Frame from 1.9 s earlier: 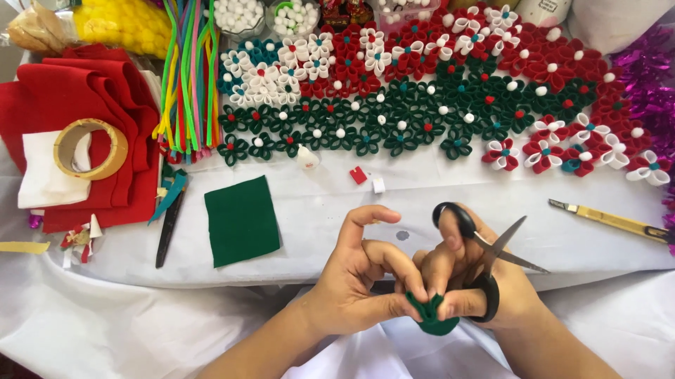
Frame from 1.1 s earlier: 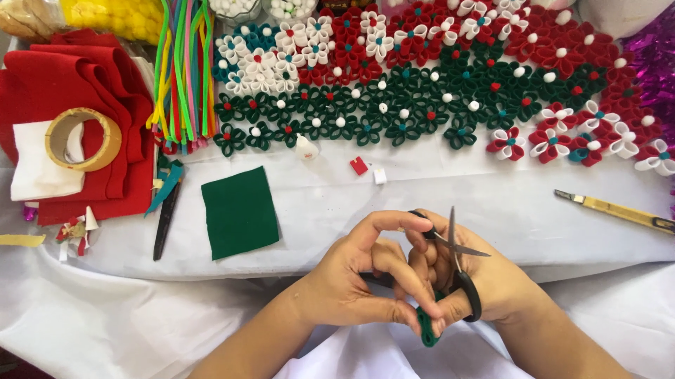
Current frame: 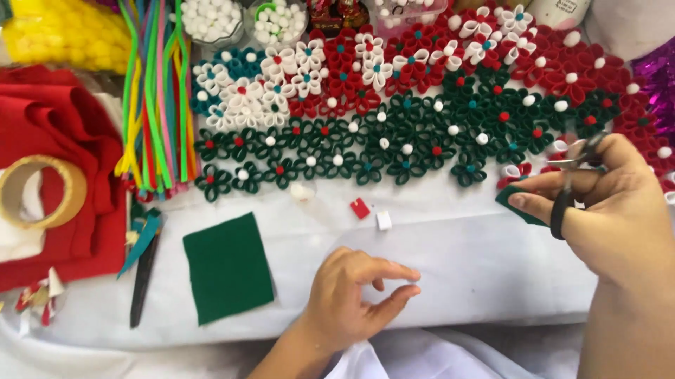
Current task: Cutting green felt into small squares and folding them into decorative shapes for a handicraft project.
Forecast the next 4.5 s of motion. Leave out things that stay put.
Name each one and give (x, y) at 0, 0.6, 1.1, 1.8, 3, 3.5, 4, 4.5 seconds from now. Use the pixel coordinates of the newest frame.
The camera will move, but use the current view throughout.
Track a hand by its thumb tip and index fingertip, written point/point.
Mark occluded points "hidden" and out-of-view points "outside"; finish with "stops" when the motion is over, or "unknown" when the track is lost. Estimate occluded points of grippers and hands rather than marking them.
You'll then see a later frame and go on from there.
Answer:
black-handled scissors: (575, 174) (478, 130) (442, 150) (458, 121) (500, 135) (503, 134) (504, 134) (538, 116)
dark green felt piece: (519, 202) (516, 131) (513, 77) (499, 110) (413, 177) (421, 180) (429, 175) (427, 149)
left hand: (416, 287)/(407, 275) (405, 268)/(409, 260) (411, 266)/(403, 247) (405, 266)/(397, 244) (412, 162)/(383, 125) (417, 170)/(387, 121) (432, 182)/(396, 124) (404, 153)/(354, 114)
right hand: (512, 199)/(566, 167) (502, 154)/(488, 120) (485, 133)/(439, 125) (490, 139)/(472, 94) (438, 146)/(486, 115) (444, 146)/(493, 113) (447, 141)/(495, 109) (473, 126)/(520, 102)

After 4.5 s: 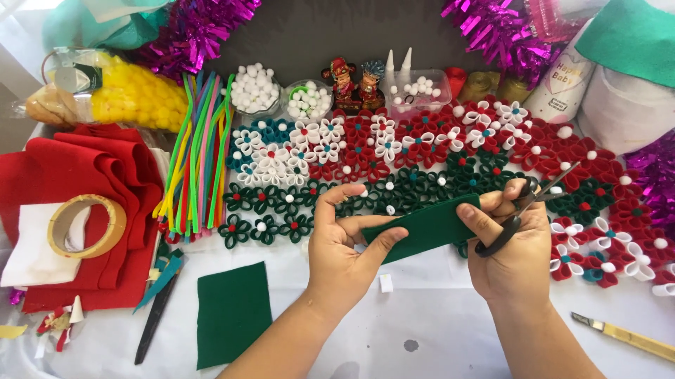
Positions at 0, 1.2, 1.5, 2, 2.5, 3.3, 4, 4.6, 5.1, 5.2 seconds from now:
black-handled scissors: (522, 208) (476, 222) (512, 207) (514, 209) (533, 206) (519, 210) (504, 216) (501, 219) (470, 222) (470, 222)
dark green felt piece: (424, 227) (415, 214) (406, 205) (417, 201) (424, 205) (428, 250) (421, 251) (420, 248) (407, 223) (406, 223)
left hand: (402, 230)/(362, 192) (409, 237)/(368, 190) (402, 232)/(364, 191) (396, 230)/(359, 190) (398, 236)/(354, 185) (412, 262)/(428, 238) (411, 254)/(424, 234) (417, 255)/(417, 220) (398, 237)/(391, 195) (400, 240)/(393, 195)
right hand: (466, 209)/(506, 194) (422, 234)/(470, 203) (458, 215)/(491, 195) (467, 204)/(505, 193) (478, 209)/(516, 193) (460, 225)/(498, 194) (445, 228)/(491, 200) (443, 229)/(481, 197) (424, 243)/(460, 209) (424, 243)/(459, 208)

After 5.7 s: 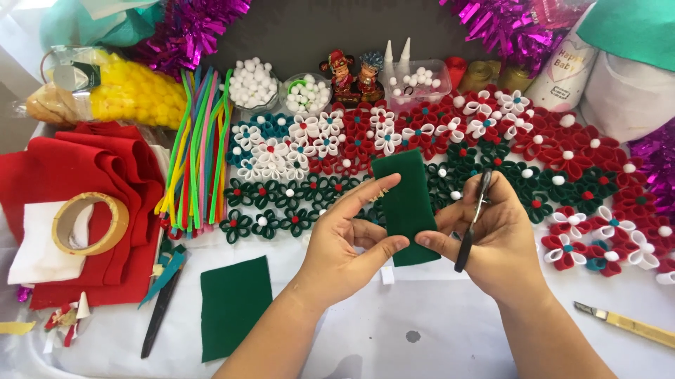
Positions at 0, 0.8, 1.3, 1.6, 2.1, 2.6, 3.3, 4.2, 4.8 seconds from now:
black-handled scissors: (475, 216) (439, 277) (440, 269) (441, 270) (445, 270) (449, 273) (459, 260) (479, 245) (488, 230)
dark green felt piece: (406, 208) (377, 189) (375, 189) (382, 193) (390, 200) (404, 212) (415, 224) (435, 247) (430, 246)
left hand: (406, 240)/(396, 179) (382, 228)/(347, 158) (383, 230)/(342, 162) (387, 236)/(353, 164) (393, 243)/(365, 169) (401, 254)/(381, 180) (409, 267)/(395, 193) (423, 283)/(421, 213) (416, 283)/(415, 211)
right hand: (424, 241)/(463, 199) (467, 301)/(406, 327) (466, 284)/(430, 330) (469, 287)/(425, 327) (465, 288)/(423, 317) (470, 286)/(414, 297) (472, 283)/(422, 278) (492, 267)/(421, 216) (497, 259)/(450, 258)

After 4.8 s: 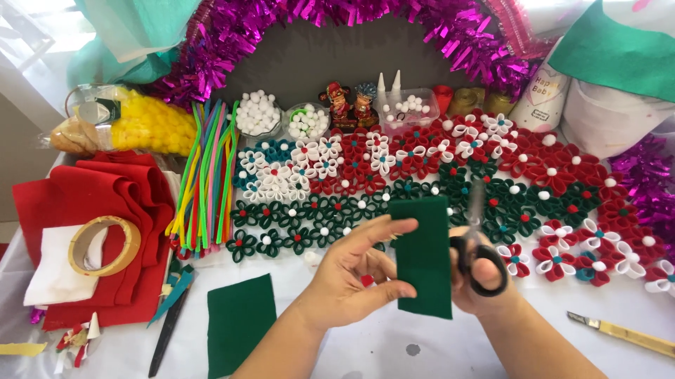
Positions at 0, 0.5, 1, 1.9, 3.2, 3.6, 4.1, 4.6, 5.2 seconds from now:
black-handled scissors: (475, 240) (489, 224) (486, 229) (471, 234) (487, 235) (500, 235) (505, 227) (505, 227) (515, 225)
dark green felt piece: (423, 256) (413, 246) (403, 250) (396, 272) (419, 237) (421, 233) (430, 243) (440, 250) (442, 233)
dark green felt strip: hidden hidden hidden (360, 260) (232, 316) stops
left hand: (412, 291)/(408, 225) (397, 266)/(367, 197) (383, 246)/(357, 199) (346, 287)/(324, 236) (400, 226)/(377, 170) (423, 234)/(387, 180) (425, 238)/(389, 187) (431, 244)/(402, 196) (419, 235)/(427, 229)
right hand: (483, 265)/(443, 268) (432, 248)/(468, 209) (435, 241)/(469, 213) (421, 256)/(452, 222) (430, 243)/(480, 218) (433, 246)/(484, 213) (447, 231)/(487, 212) (446, 230)/(492, 211) (453, 232)/(502, 208)

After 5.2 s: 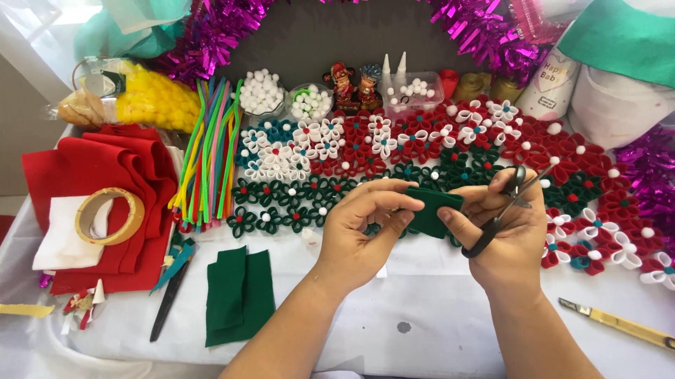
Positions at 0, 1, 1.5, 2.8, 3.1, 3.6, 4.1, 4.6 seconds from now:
black-handled scissors: (506, 206) (511, 209) (499, 206) (503, 204) (492, 204) (587, 108) (633, 151) (462, 249)
dark green felt piece: (432, 212) (433, 214) (429, 212) (430, 216) (429, 219) (424, 116) (427, 168) (339, 89)
left hand: (410, 212)/(417, 206) (416, 221)/(418, 204) (405, 213)/(410, 190) (412, 220)/(416, 194) (412, 219)/(417, 193) (382, 132)/(390, 81) (382, 167)/(405, 128) (299, 123)/(281, 60)
right hand: (445, 212)/(494, 189) (449, 208)/(500, 192) (450, 207)/(491, 185) (455, 199)/(502, 187) (442, 199)/(485, 182) (463, 151)/(561, 77) (475, 155)/(578, 114) (439, 309)/(348, 270)

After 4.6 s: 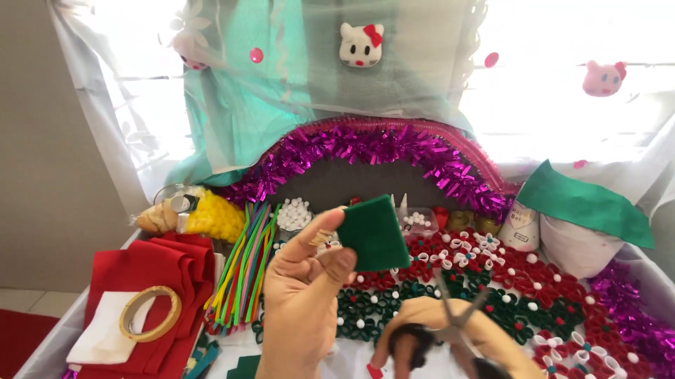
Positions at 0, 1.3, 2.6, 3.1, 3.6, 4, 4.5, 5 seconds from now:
black-handled scissors: (451, 335) (449, 315) (461, 309) (456, 310) (524, 275) (568, 283) (674, 298) (574, 303)
dark green felt piece: (373, 235) (416, 264) (422, 261) (418, 266) (422, 261) (456, 267) (539, 291) (460, 302)
left hand: (350, 254)/(338, 215) (387, 267)/(382, 233) (393, 265)/(394, 231) (392, 269)/(393, 233) (398, 267)/(363, 231) (412, 291)/(380, 232) outside/(461, 366) (440, 283)/(414, 214)
right hand: (439, 355)/(380, 357) (470, 329)/(410, 340) (478, 319)/(433, 356) (469, 327)/(450, 347) (455, 279)/(498, 256) (485, 265)/(531, 257) (557, 260)/(645, 270) (473, 290)/(544, 275)

